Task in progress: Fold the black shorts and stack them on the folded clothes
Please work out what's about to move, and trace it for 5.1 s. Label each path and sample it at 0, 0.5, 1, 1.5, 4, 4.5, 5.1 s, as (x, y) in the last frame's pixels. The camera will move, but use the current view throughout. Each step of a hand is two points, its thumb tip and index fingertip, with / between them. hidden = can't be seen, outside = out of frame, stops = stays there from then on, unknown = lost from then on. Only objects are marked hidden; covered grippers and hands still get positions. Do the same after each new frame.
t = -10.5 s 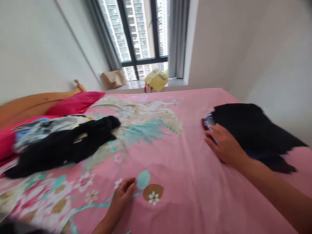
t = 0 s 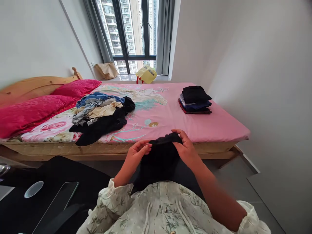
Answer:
black shorts: (161, 158) (171, 154) (167, 156) (167, 130) (131, 115) (153, 95) (166, 130)
left hand: (150, 148)/(150, 141) (160, 173)/(161, 165) (150, 150)/(151, 149) (143, 116)/(145, 110) unknown
right hand: (173, 141)/(171, 131) (181, 136)/(181, 127) (187, 147)/(184, 145) (202, 118)/(196, 114) (186, 86)/(183, 90) (219, 61)/(216, 64) (211, 103)/(206, 106)

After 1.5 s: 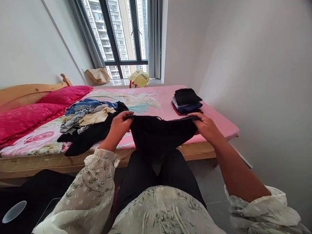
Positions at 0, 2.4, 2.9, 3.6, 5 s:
black shorts: (160, 135) (121, 123) (142, 102) (156, 136) (113, 199)
right hand: (192, 121)/(187, 117) (173, 92)/(171, 96) (201, 69)/(199, 71) (197, 107)/(193, 110) outside

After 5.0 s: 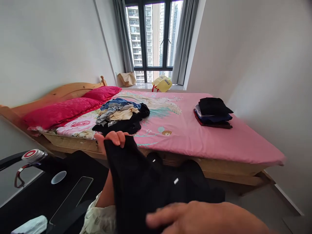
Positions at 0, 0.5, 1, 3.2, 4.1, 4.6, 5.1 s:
black shorts: (151, 189) (142, 209) (149, 216) (201, 125) (205, 132) (220, 125) (195, 128)
left hand: (95, 136)/(121, 148) (142, 152)/(162, 167) unknown
right hand: outside (150, 197)/(160, 177) (156, 196)/(168, 181) (236, 77)/(246, 79) unknown

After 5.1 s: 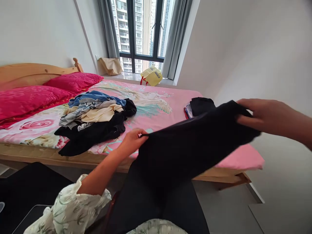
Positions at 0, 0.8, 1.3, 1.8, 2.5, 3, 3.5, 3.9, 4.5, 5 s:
black shorts: (193, 143) (172, 140) (173, 140) (172, 140) (172, 140) (172, 139) (172, 137) (173, 138) (160, 136) (153, 137)
left hand: (148, 136)/(149, 136) (149, 155)/(153, 153) (140, 137)/(140, 135) (144, 132)/(144, 132) (142, 134)/(141, 131) (141, 131)/(143, 127) (155, 137)/(158, 134) (171, 160)/(172, 147) (132, 143)/(128, 137) (131, 143)/(128, 138)
right hand: (236, 117)/(239, 110) (209, 154)/(208, 148) (203, 147)/(202, 152) (200, 148)/(199, 150) stops

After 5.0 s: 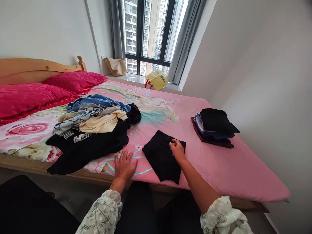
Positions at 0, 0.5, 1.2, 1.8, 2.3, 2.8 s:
black shorts: (164, 156) (169, 155) (171, 153) (177, 145) (228, 131) (220, 113)
left hand: (136, 160)/(132, 153) (157, 162)/(161, 156) (148, 157)/(160, 151) (157, 153)/(163, 145) (205, 127)/(205, 128) (212, 107)/(206, 106)
right hand: (171, 144)/(173, 141) (205, 170)/(204, 170) (187, 174)/(181, 162) (191, 146)/(186, 146) (242, 120)/(241, 129) (226, 109)/(226, 108)

